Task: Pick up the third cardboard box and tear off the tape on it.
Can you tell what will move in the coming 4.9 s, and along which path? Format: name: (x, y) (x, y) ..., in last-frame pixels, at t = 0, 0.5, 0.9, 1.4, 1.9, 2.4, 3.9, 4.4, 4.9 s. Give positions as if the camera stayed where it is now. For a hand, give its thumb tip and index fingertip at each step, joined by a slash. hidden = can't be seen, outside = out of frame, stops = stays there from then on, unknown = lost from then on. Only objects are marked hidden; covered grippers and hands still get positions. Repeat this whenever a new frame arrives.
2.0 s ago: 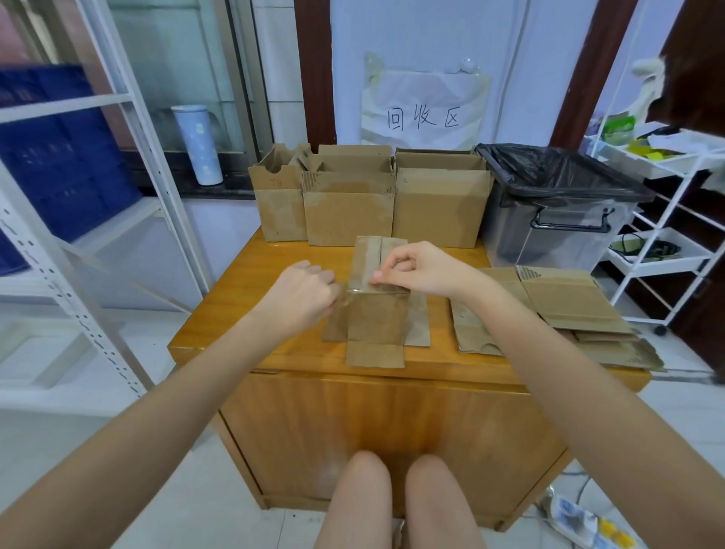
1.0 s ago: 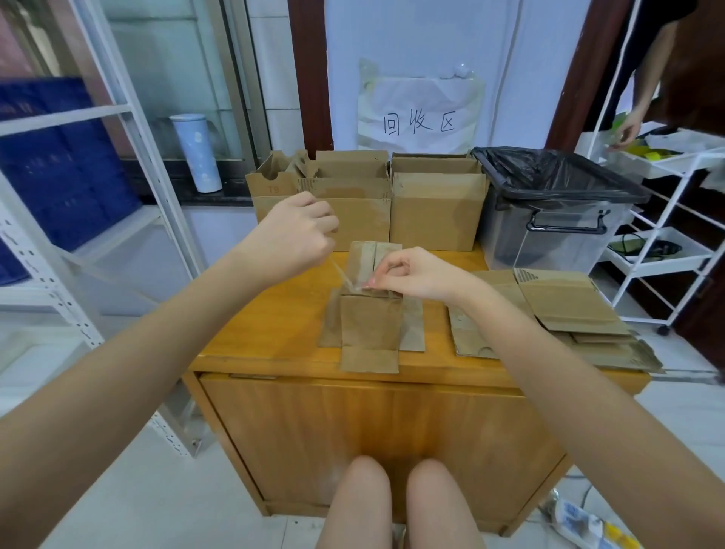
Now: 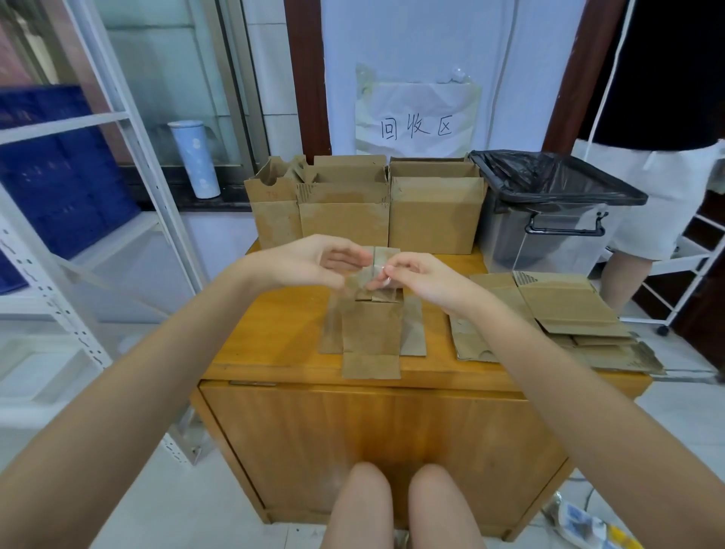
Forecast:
clear packing tape: (377, 275) (383, 280) (382, 285) (385, 289) (387, 290) (387, 290) (387, 290) (391, 290) (384, 283)
left hand: (345, 291)/(374, 260) (390, 292)/(385, 265) (378, 284)/(375, 278) (381, 277)/(374, 274) (381, 276)/(376, 274) (380, 277)/(376, 279) (379, 275)/(374, 280) (380, 277)/(375, 279) (367, 267)/(372, 273)
right hand: (383, 267)/(374, 282) (384, 264)/(375, 279) (374, 276)/(374, 277) (382, 307)/(405, 294) (399, 308)/(403, 295) (388, 311)/(402, 297) (432, 284)/(426, 258) (413, 299)/(415, 296) (411, 289)/(415, 283)

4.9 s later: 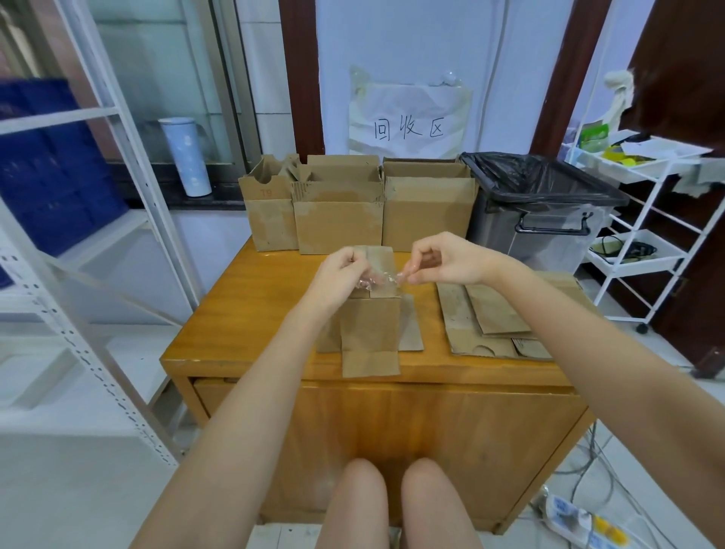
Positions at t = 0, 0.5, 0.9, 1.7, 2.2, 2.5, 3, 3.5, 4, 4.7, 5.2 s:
clear packing tape: (381, 278) (372, 265) (370, 259) (369, 255) (373, 264) (374, 266) (376, 270) (371, 268) (374, 271) (371, 275) (375, 264)
left hand: (364, 263)/(369, 269) (361, 253)/(359, 259) (366, 252)/(361, 258) (363, 250)/(363, 256) (371, 254)/(365, 263) (373, 259)/(367, 263) (376, 268)/(370, 263) (381, 270)/(375, 263) (367, 268)/(368, 267) (369, 275)/(366, 263) (367, 259)/(366, 259)
right hand: (407, 284)/(411, 278) (398, 255)/(400, 253) (395, 250)/(383, 265) (369, 266)/(383, 248) (374, 264)/(374, 266) (379, 250)/(373, 246) (373, 271)/(385, 260) (375, 265)/(372, 263) (374, 260)/(379, 263) (376, 278)/(378, 276) (384, 265)/(383, 263)

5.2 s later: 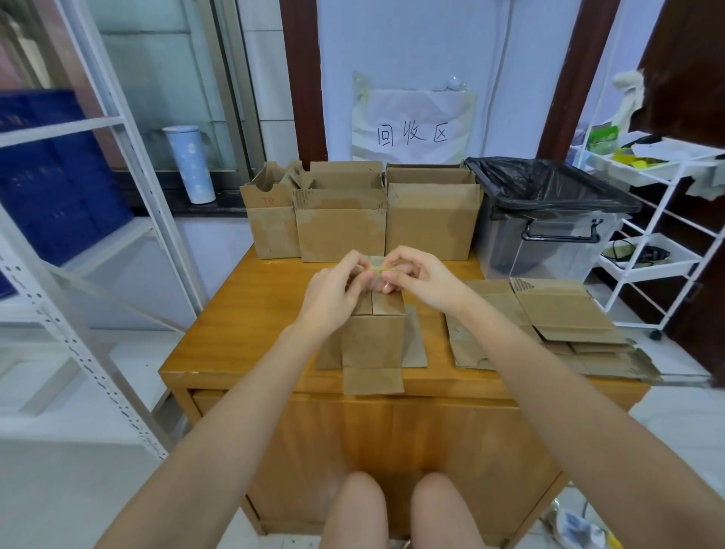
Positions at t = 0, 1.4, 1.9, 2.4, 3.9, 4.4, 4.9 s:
clear packing tape: (376, 275) (371, 278) (357, 279) (346, 288) (353, 278) (370, 282) (400, 270)
left hand: (368, 271)/(367, 270) (373, 279)/(363, 272) (358, 300)/(349, 277) (318, 291)/(327, 289) (335, 276)/(336, 275) stops
right hand: (385, 276)/(384, 274) (376, 279)/(376, 279) (359, 280)/(364, 272) (345, 277)/(351, 288) (339, 272)/(369, 279) (362, 276)/(372, 277) (389, 268)/(392, 277)

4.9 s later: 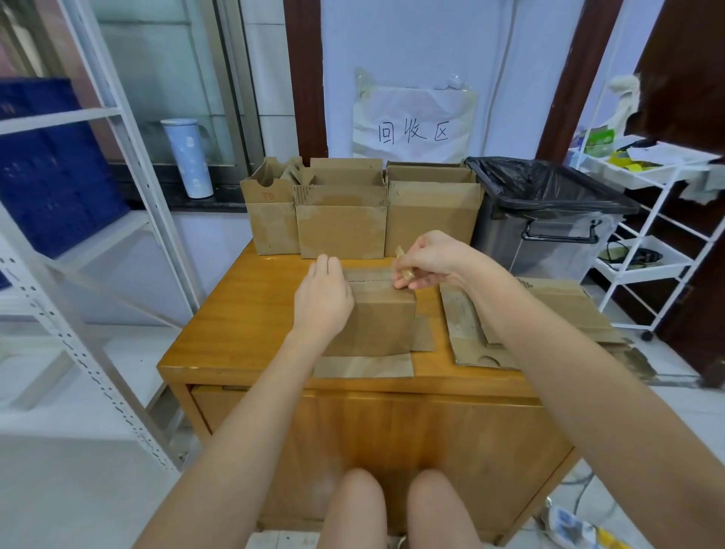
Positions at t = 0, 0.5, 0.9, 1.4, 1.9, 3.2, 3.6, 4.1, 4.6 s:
small taped cardboard box: (369, 316) (368, 315) (369, 315) (368, 315) (370, 314) (370, 314) (368, 314) (354, 315) (348, 321)
clear packing tape: (402, 267) (392, 268) (390, 272) (398, 274) (402, 274) (398, 282) (397, 281) (341, 295) (341, 295)
left hand: (337, 271)/(336, 271) (335, 272)/(335, 271) (337, 271)/(336, 270) (335, 272)/(335, 271) (338, 271)/(337, 270) (339, 271)/(337, 270) (335, 270)/(337, 268) (365, 268)/(375, 266) (359, 271)/(360, 269)
right hand: (391, 265)/(395, 274) (381, 267)/(390, 267) (384, 272)/(391, 275) (397, 256)/(400, 254) (383, 271)/(406, 267) (380, 276)/(402, 264) (391, 276)/(401, 275) (413, 283)/(398, 275) (393, 298)/(378, 290)

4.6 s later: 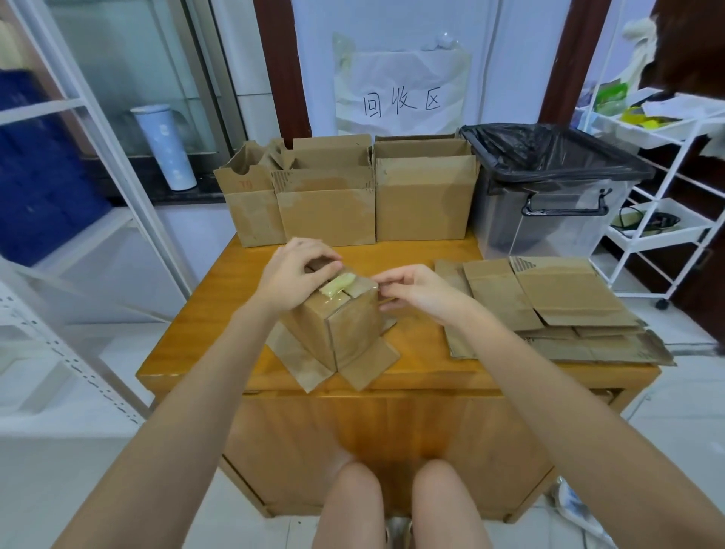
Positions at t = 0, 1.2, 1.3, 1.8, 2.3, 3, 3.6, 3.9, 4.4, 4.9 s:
small taped cardboard box: (333, 319) (311, 331) (310, 333) (310, 332) (311, 332) (315, 330) (322, 330) (327, 328) (333, 325) (337, 323)
clear packing tape: (338, 285) (338, 285) (338, 285) (338, 285) (338, 285) (338, 285) (338, 285) (340, 296) (380, 304) (367, 298)
right hand: (380, 291)/(365, 283) (346, 328)/(349, 310) (345, 330)/(349, 312) (359, 324)/(345, 313) (352, 330)/(345, 322) (361, 320)/(360, 327) (364, 325)/(362, 329) (374, 320)/(371, 325) (413, 287)/(412, 296) (400, 273)/(411, 278)

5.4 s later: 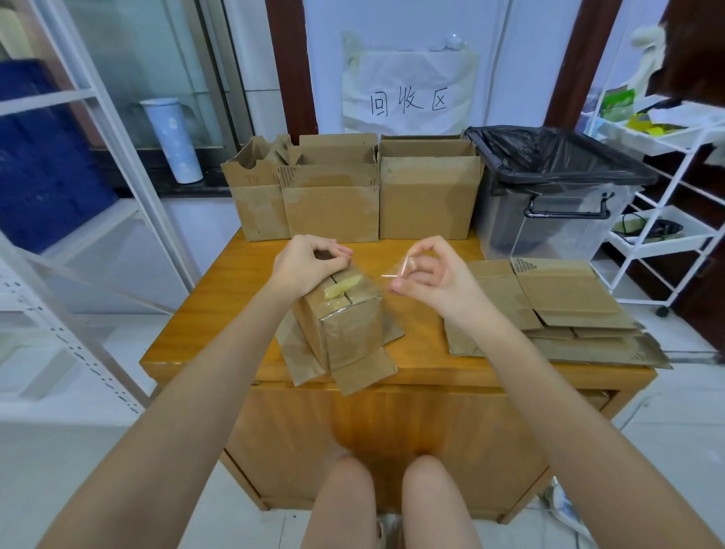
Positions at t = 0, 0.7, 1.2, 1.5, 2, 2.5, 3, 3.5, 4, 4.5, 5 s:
small taped cardboard box: (339, 315) (339, 316) (350, 316) (354, 316) (354, 316) (355, 314) (355, 316) (356, 316) (356, 318) stops
clear packing tape: (367, 282) (366, 285) (366, 283) (373, 295) (381, 297) (375, 279) (372, 279) (376, 285) (379, 292) (372, 294) (367, 304)
right hand: (391, 285)/(408, 261) (378, 323)/(408, 273) (425, 266)/(442, 268) (381, 295)/(398, 231) (381, 304)/(391, 303) (415, 290)/(447, 227) (386, 289)/(399, 271) (388, 260)/(371, 255) (358, 308)/(346, 287) (360, 298)/(356, 287) (344, 311)/(357, 293)

